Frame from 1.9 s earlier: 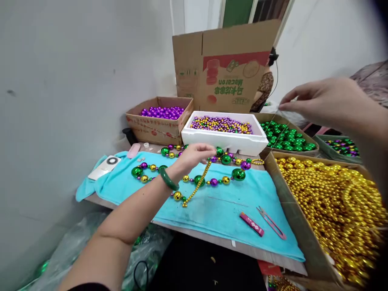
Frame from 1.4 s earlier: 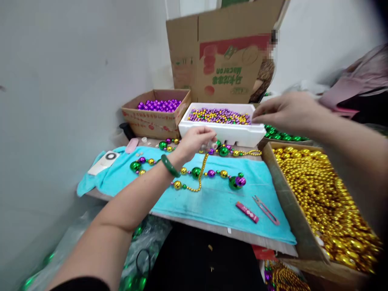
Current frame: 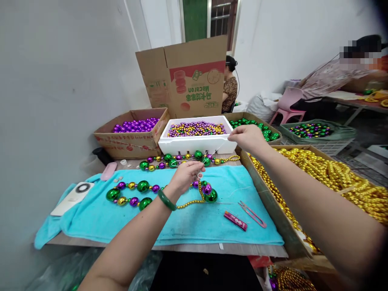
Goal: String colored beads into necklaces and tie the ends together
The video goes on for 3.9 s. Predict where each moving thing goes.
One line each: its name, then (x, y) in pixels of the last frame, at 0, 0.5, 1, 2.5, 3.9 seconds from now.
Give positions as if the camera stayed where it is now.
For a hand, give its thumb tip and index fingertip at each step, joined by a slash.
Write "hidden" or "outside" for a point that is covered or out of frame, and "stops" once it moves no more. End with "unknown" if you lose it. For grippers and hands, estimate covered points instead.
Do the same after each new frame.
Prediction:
green, purple and gold bead necklace: (158, 190) (164, 190) (165, 187) stops
pink thread snips: (253, 215) (253, 215) (247, 209) (227, 188) (236, 185)
left hand: (205, 164)/(204, 166) (208, 169)/(205, 171) (208, 171)/(206, 173) (209, 179)/(206, 183) (200, 171)/(198, 173)
right hand: (230, 138)/(229, 139) (243, 182)/(244, 182) (249, 211)/(251, 213) (228, 180)/(222, 185) (235, 185)/(232, 183)

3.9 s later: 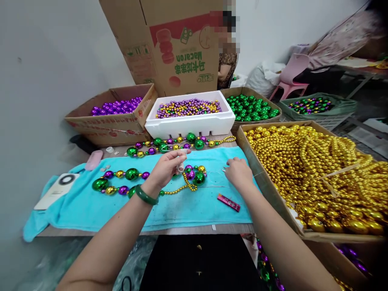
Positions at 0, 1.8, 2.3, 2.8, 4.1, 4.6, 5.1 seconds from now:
green, purple and gold bead necklace: (147, 176) hidden hidden (150, 159) (142, 163) stops
pink thread snips: (229, 168) (231, 177) stops

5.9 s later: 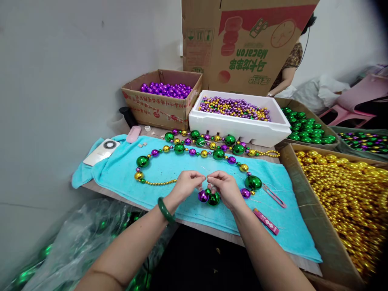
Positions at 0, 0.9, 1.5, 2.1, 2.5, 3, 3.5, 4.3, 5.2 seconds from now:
left hand: (206, 178)/(205, 181) (202, 178)/(205, 176) (204, 175)/(203, 179) (201, 177)/(201, 180) (199, 185)/(207, 185) (200, 177)/(202, 180) (189, 172)/(186, 176) (198, 182)/(195, 184) (197, 185)/(193, 188)
right hand: (206, 178)/(208, 179) (206, 180)/(206, 182) (208, 181)/(202, 181) (208, 184)/(204, 188) (210, 186)/(209, 187) (208, 179)/(209, 182) (220, 175)/(223, 178) (206, 179)/(211, 178) (206, 183)/(211, 181)

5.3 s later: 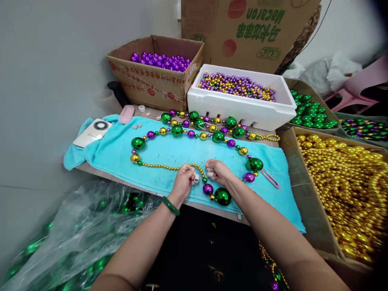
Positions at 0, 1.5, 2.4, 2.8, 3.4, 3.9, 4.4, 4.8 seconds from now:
left hand: (197, 168)/(191, 171) (203, 188)/(211, 192) (210, 186)/(208, 188) (208, 183)/(210, 186) (209, 181)/(210, 185) (213, 188)/(210, 188) (208, 180)/(207, 187) (208, 173)/(210, 181)
right hand: (205, 165)/(210, 163) (211, 168)/(214, 165) (201, 203)/(199, 205) (211, 164)/(214, 165) unknown

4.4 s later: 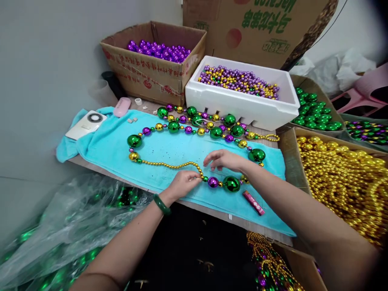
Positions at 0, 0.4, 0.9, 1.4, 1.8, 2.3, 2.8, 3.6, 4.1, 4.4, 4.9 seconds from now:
left hand: (200, 180)/(198, 186) (200, 172)/(202, 180) (199, 177)/(201, 181) (194, 180)/(196, 182) (195, 173)/(196, 172) (188, 159)/(196, 162) (196, 167)/(194, 158) (200, 171)/(203, 173) (199, 168)/(201, 172) stops
right hand: (211, 167)/(205, 166) (204, 180)/(200, 180) (211, 173)/(209, 174) (216, 170)/(215, 171) (213, 169)/(211, 171) (203, 170)/(200, 171) (199, 169)/(199, 171) (201, 164)/(197, 168) (202, 168)/(201, 169) (203, 169)/(203, 172) (201, 174)/(200, 177)

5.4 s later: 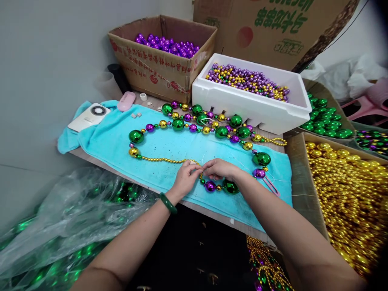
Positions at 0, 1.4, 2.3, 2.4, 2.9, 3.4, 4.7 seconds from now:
left hand: (201, 170)/(204, 171) (194, 160)/(192, 160) (205, 169)/(206, 174) (205, 170)/(208, 174) (205, 167)/(205, 173) (204, 169)/(204, 170) (200, 169)/(204, 168)
right hand: (204, 174)/(200, 174) (210, 157)/(213, 158) (214, 159)/(213, 161) (212, 159)/(209, 162) (208, 166)/(207, 169) (208, 172)/(207, 176) (204, 172)/(206, 171)

